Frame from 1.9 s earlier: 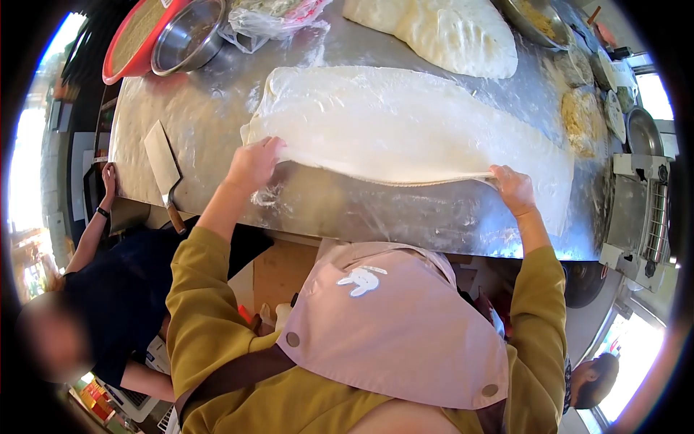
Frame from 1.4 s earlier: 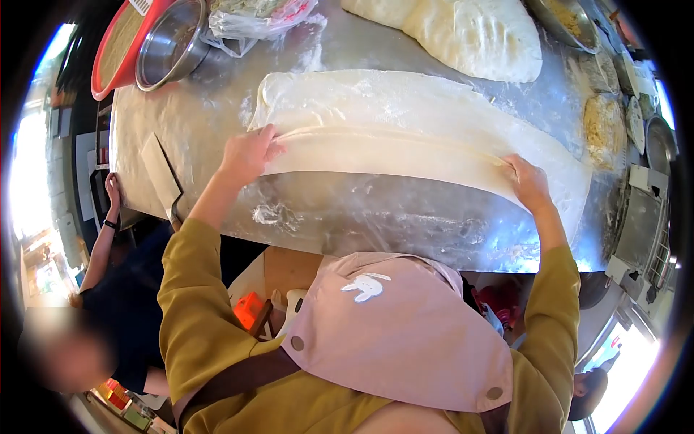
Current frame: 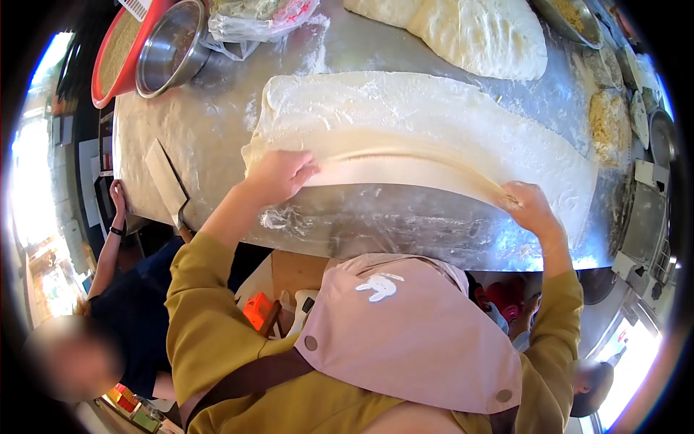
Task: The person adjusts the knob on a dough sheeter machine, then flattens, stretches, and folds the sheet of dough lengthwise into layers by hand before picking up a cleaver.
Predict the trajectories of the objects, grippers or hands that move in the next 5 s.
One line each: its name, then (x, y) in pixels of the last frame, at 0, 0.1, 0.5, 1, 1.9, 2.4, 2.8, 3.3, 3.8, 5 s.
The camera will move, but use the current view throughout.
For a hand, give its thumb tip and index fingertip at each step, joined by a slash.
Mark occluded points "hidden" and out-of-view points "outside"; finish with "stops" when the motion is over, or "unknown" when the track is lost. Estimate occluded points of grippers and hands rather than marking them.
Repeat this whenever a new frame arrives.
long white dough sheet: (412, 135) (413, 142) (411, 145) (402, 147) (486, 160) (524, 173) (535, 171) (535, 167) (539, 167) (483, 155)
left hand: (313, 172)/(304, 169) (313, 181)/(301, 182) (307, 164)/(294, 162) (285, 167)/(269, 169) (418, 190)/(419, 155) (533, 224)/(541, 199) (539, 222)/(539, 200) (548, 191)/(535, 177) (541, 189)/(534, 182) (496, 209)/(493, 173)
right hand: (498, 202)/(504, 191) (501, 206)/(506, 199) (491, 184)/(499, 177) (492, 184)/(501, 175) (536, 233)/(555, 216) (571, 242)/(577, 232) (582, 234)/(586, 229) (586, 212)/(587, 208) (586, 205)/(591, 198) (523, 203)/(531, 176)

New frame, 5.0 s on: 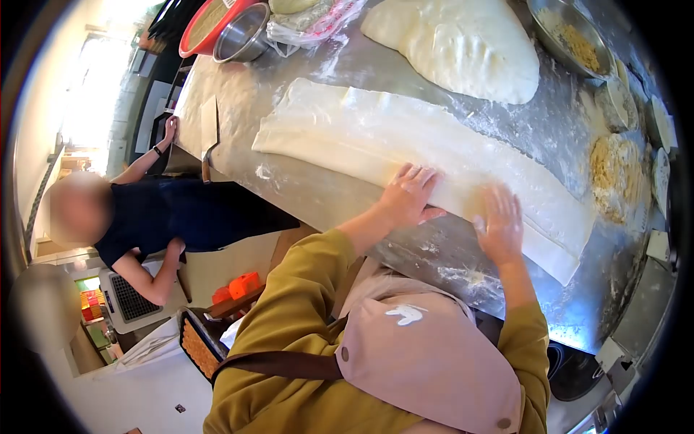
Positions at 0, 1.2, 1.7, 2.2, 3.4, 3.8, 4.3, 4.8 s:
long white dough sheet: (434, 155) (362, 134) (350, 132) (351, 134) (342, 158) (348, 130) (349, 128) (354, 130)
left hand: (442, 213)/(442, 175) (334, 172)/(336, 132) (301, 148)/(295, 119) (277, 154)/(281, 134) (249, 154)/(260, 150) (267, 110)/(274, 105) (273, 130)/(278, 120) (270, 128)/(277, 117)
right hand: (477, 218)/(488, 190) (369, 186)/(380, 157) (353, 179)/(361, 148) (367, 185)/(369, 162) (403, 193)/(390, 182) (420, 136)/(409, 121) (408, 145)/(397, 125) (406, 147)/(395, 128)

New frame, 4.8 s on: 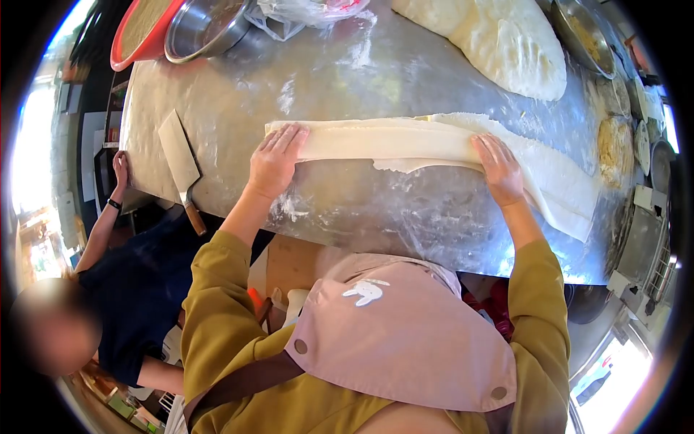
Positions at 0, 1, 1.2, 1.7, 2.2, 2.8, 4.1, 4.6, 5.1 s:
long white dough sheet: (434, 143) (524, 172) (538, 178) (541, 208) (534, 192) (544, 200) (545, 208) stops
left hand: (296, 147)/(304, 129) (516, 182)/(529, 173) (521, 178)/(530, 171) (506, 219)/(514, 214) (515, 166)/(518, 160) (510, 181)/(521, 178) (531, 213)/(543, 206) (544, 213)/(548, 198) (544, 221)/(545, 204)
right hand: (484, 158)/(475, 139) (557, 230)/(569, 216) (575, 232)/(584, 219) (581, 257)/(582, 247) (586, 237)/(587, 229) (585, 247)/(588, 238) (585, 249)/(587, 236) (584, 248)/(590, 232) (582, 251)/(585, 239)

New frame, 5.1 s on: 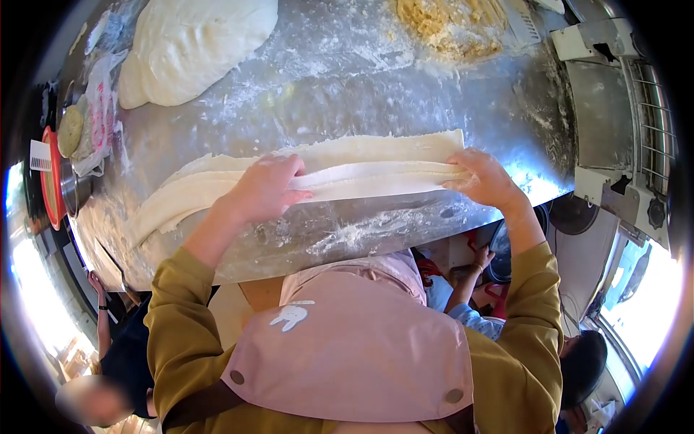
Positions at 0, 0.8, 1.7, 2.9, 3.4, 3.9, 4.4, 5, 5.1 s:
long white dough sheet: (308, 174) (319, 158) (317, 163) (259, 172) (223, 183) (200, 190) (201, 187) (199, 194) (203, 196)
left hand: (305, 195)/(296, 174) (317, 172)/(313, 132) (375, 174)/(391, 157) (392, 176)/(393, 131) (219, 207)/(194, 174) (203, 209)/(188, 179) (203, 216)/(192, 194) (186, 227)/(183, 216) (186, 231)/(184, 218)
right hand: (447, 185)/(449, 164) (459, 163)/(471, 144) (462, 162)/(466, 166) (423, 151)/(428, 122) (310, 200)/(297, 149) (254, 200)/(247, 162) (219, 205)/(220, 178) (233, 203)/(228, 193) (244, 205)/(238, 199)

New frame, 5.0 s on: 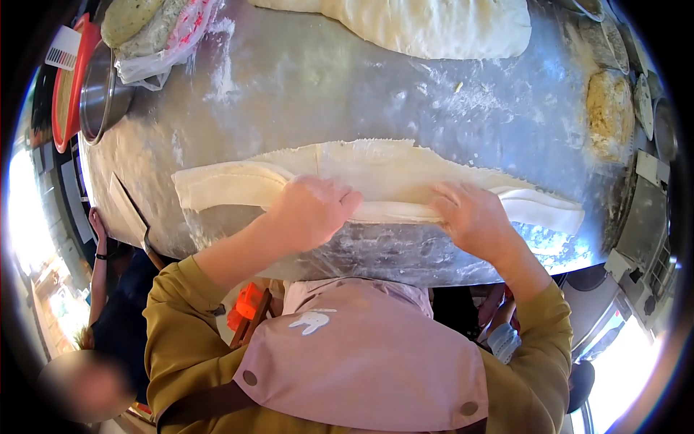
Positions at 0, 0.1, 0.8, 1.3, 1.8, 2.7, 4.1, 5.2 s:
long white dough sheet: (385, 184) (385, 189) (384, 199) (379, 181) (363, 151) (361, 155) (374, 168) (366, 133)
left hand: (339, 220)/(345, 205) (331, 222)/(341, 207) (341, 208)/(325, 186) (321, 204)/(298, 182) (252, 191)/(231, 177) (295, 214)/(288, 174) (258, 223)/(243, 182) (228, 230)/(192, 225)
right hand: (440, 216)/(441, 204) (447, 222)/(444, 213) (436, 210)/(446, 184) (448, 197)/(462, 184) (468, 181)/(476, 178) (324, 219)/(337, 168) (417, 238)/(440, 195) (470, 277)/(515, 244)

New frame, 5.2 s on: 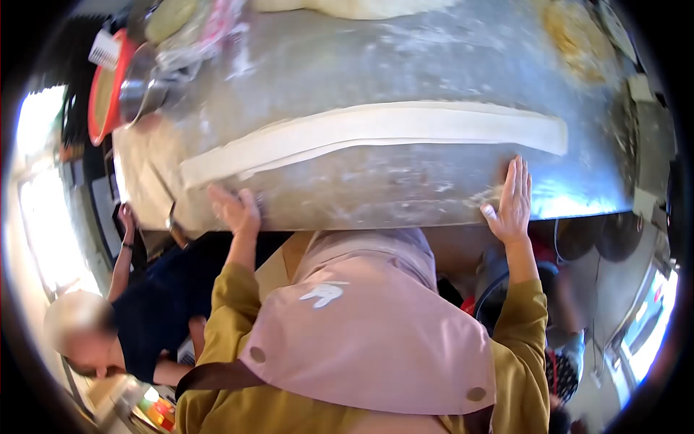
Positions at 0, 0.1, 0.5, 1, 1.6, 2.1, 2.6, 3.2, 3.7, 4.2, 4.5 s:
long white dough sheet: (380, 123) (380, 123) (380, 123) (365, 108) (383, 138) (378, 169) (369, 148) (380, 129) (338, 121) (317, 142) (345, 110)
left hand: (244, 190)/(212, 186) (243, 192)/(206, 189) (238, 187)/(203, 193) (237, 155)/(206, 163) (351, 123)/(310, 111) (378, 124)/(342, 106) (371, 126)/(335, 111) (382, 133)/(354, 106) (249, 160)/(223, 145) (212, 177)/(185, 181) (207, 170)/(185, 168)
right hand: (478, 204)/(515, 161) (450, 208)/(488, 162) (287, 208)/(299, 166) (326, 150)/(330, 115) (589, 70)/(595, 60) outside outside (534, 127)/(538, 119) (278, 146)/(275, 141) (177, 174)/(176, 168) (216, 172)/(201, 164)

